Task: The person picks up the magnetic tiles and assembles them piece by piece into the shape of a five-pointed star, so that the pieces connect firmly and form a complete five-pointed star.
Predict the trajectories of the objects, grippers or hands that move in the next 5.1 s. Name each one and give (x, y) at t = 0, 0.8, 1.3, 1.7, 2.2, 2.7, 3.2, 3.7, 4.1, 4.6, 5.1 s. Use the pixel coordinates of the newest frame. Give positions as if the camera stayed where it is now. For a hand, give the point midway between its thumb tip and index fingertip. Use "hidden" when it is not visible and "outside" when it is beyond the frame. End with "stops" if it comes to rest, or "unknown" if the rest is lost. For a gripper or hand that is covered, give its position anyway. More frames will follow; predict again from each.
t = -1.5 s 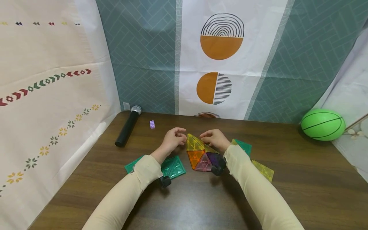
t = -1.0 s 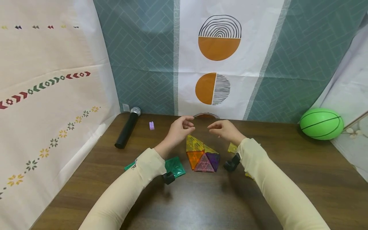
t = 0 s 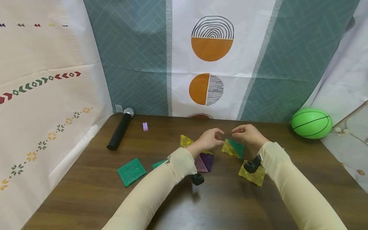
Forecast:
yellow and green magnetic tile pair: (233, 148) (234, 148) (234, 147) (233, 143) (229, 138) (223, 136) (218, 136) (214, 140) (212, 141) (212, 144) (211, 146)
left hand: (223, 138) (227, 143) (225, 141) (221, 137) (218, 132) (212, 129) (209, 130) (207, 133) (207, 134) (208, 137) (208, 133)
right hand: (231, 134) (239, 146) (239, 147) (239, 142) (236, 137) (229, 137) (224, 137) (219, 144) (215, 147) (214, 149) (218, 147)

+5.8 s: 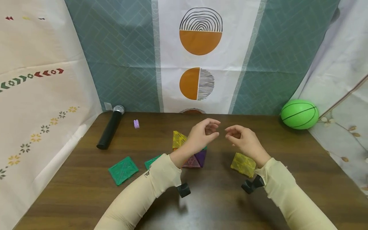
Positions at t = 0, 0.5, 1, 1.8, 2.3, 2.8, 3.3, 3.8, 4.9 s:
yellow magnetic tile pair: (243, 165) (243, 165) (240, 164) (242, 165) (242, 162) (242, 158) (234, 157) (229, 156) (216, 159)
left hand: (218, 129) (229, 153) (234, 163) (234, 163) (230, 160) (229, 155) (222, 154) (220, 155) (212, 160)
right hand: (225, 135) (235, 147) (248, 159) (251, 162) (251, 157) (251, 152) (242, 150) (237, 149) (220, 152)

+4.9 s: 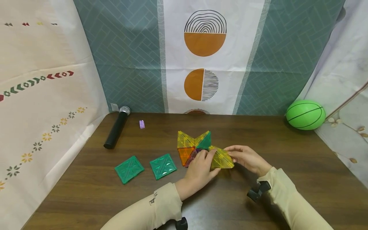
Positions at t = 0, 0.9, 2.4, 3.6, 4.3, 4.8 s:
yellow magnetic tile pair: (221, 158) (212, 158) (208, 157) stops
left hand: (217, 160) (207, 160) (200, 168) (160, 170) (160, 170) (164, 168)
right hand: (224, 152) (211, 151) (220, 143) (177, 168) (171, 169) (177, 161)

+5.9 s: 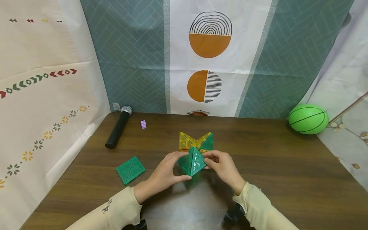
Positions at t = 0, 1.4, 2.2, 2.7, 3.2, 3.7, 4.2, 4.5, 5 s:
left hand: (188, 166) (194, 169) (193, 169) (181, 164) (155, 161) (138, 165) (130, 170) stops
right hand: (201, 159) (203, 164) (201, 167) (196, 159) (174, 154) (158, 159) (146, 165) (140, 167) (140, 166)

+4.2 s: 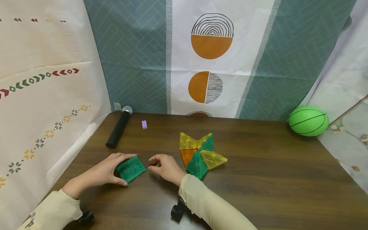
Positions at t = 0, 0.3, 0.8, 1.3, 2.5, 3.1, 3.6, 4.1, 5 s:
green magnetic tile pair: (131, 169) (131, 169) (131, 170) (134, 166) (158, 153) (167, 150) (174, 152) (178, 156) (181, 160)
left hand: (131, 170) (130, 171) (131, 172) (133, 168) (146, 149) (156, 152) (166, 158) (170, 162) (173, 162)
right hand: (147, 165) (141, 166) (140, 165) (145, 160) (165, 142) (169, 136) (172, 137) (174, 142) (175, 146)

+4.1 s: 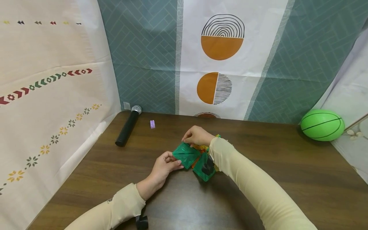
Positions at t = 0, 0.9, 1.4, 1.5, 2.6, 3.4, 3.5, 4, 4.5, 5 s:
green magnetic tile pair: (186, 156) (189, 160) (190, 160) (190, 160) (173, 165) (174, 168) (180, 172) (195, 177) (190, 170) (186, 160)
green triangular magnetic tile: hidden hidden hidden hidden hidden (181, 156) (182, 156) (184, 155) (183, 140) (181, 146)
left hand: (178, 162) (181, 162) (180, 161) (180, 161) (163, 164) (165, 166) (170, 169) (184, 171) (180, 166) (176, 156)
right hand: (181, 142) (182, 146) (182, 153) (182, 153) (183, 158) (183, 158) (182, 158) (180, 155) (179, 141) (178, 148)

